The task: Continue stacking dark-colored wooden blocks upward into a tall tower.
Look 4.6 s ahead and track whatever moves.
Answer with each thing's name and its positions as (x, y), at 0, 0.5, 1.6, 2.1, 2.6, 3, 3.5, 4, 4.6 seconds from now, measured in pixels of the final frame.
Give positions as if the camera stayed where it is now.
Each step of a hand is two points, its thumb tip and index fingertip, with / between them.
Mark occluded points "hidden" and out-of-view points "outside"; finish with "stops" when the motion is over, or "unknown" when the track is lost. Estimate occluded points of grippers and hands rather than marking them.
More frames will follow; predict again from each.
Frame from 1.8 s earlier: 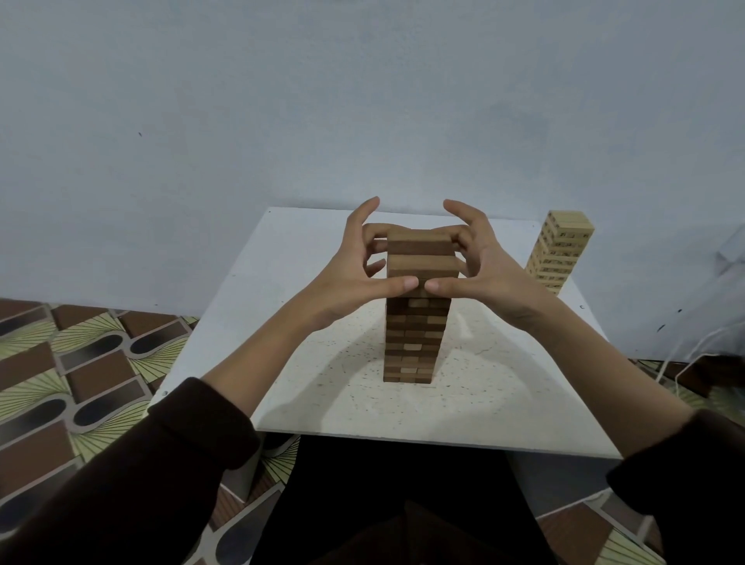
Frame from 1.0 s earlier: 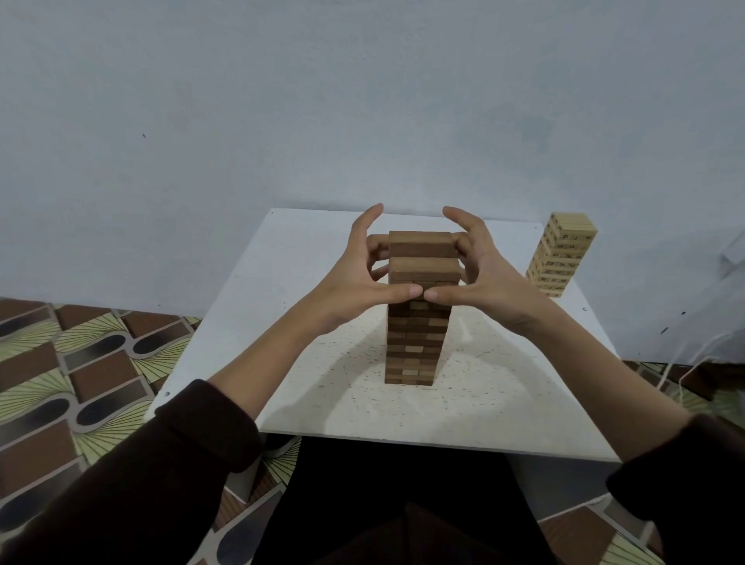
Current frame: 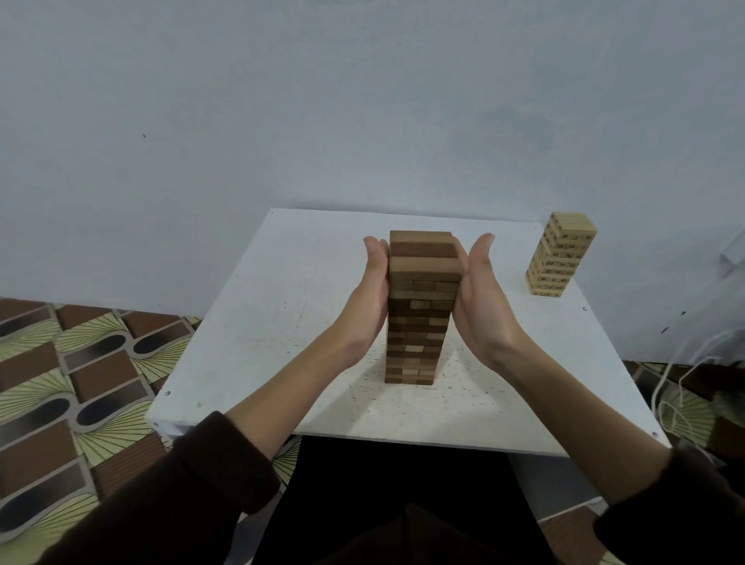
left hand: (377, 239)/(427, 238) (419, 325)/(382, 239) (415, 325)/(388, 239) (415, 327)/(388, 241) (422, 331)/(391, 243) (323, 237)/(377, 244) (364, 250)/(417, 246) (367, 248)/(416, 250) (392, 391)/(384, 322)
right hand: (478, 231)/(411, 240) (422, 317)/(445, 231) (418, 326)/(432, 245) (420, 329)/(434, 247) (417, 332)/(430, 249) (519, 238)/(468, 237) (484, 250)/(416, 249) (483, 250)/(420, 250) (433, 386)/(425, 326)

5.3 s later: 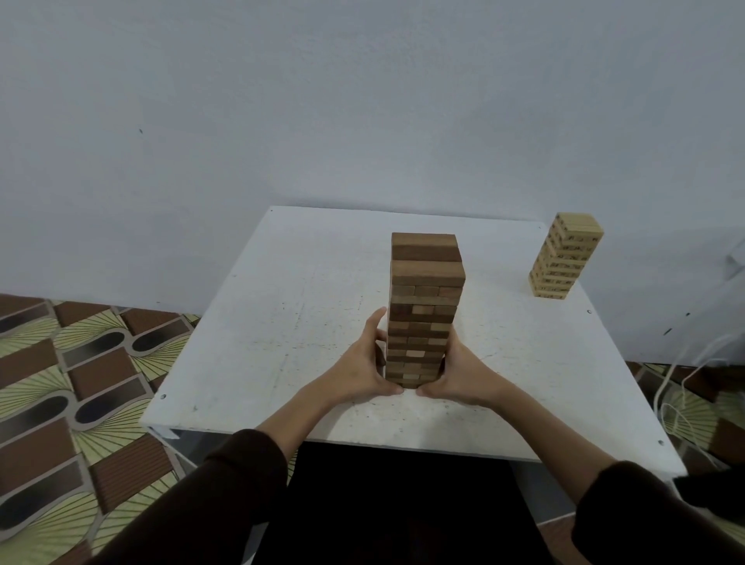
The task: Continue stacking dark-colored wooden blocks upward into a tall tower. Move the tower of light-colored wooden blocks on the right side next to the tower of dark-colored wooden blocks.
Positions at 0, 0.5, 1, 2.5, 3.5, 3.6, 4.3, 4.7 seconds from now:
dark wooden block tower: (420, 315) (420, 314) (406, 309) (344, 221) stops
left hand: (403, 390)/(390, 312) (405, 390)/(386, 308) (394, 384)/(374, 306) (343, 289)/(337, 239) (340, 297)/(316, 248) (331, 298)/(309, 259) (449, 339)/(455, 320) (529, 310)/(517, 282)
right hand: (414, 390)/(418, 315) (413, 389)/(418, 315) (398, 384)/(405, 310) (350, 286)/(353, 233) (366, 300)/(390, 243) (378, 304)/(402, 249) (527, 329)/(534, 320) (555, 303)/(579, 280)

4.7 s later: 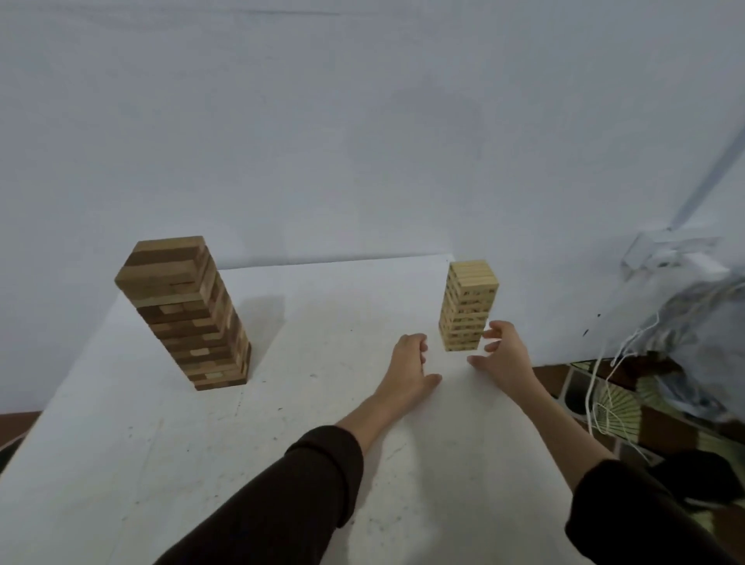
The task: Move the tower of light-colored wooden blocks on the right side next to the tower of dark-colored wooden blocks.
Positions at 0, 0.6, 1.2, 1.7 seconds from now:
light wooden block tower: (467, 306) (467, 306) (408, 313) (351, 319)
left hand: (440, 373)/(425, 338) (457, 344)/(442, 308) (404, 355)/(391, 316) (349, 361)/(339, 322)
right hand: (468, 356)/(489, 324) (462, 352)/(461, 315) (409, 363)/(410, 322) (359, 367)/(356, 325)

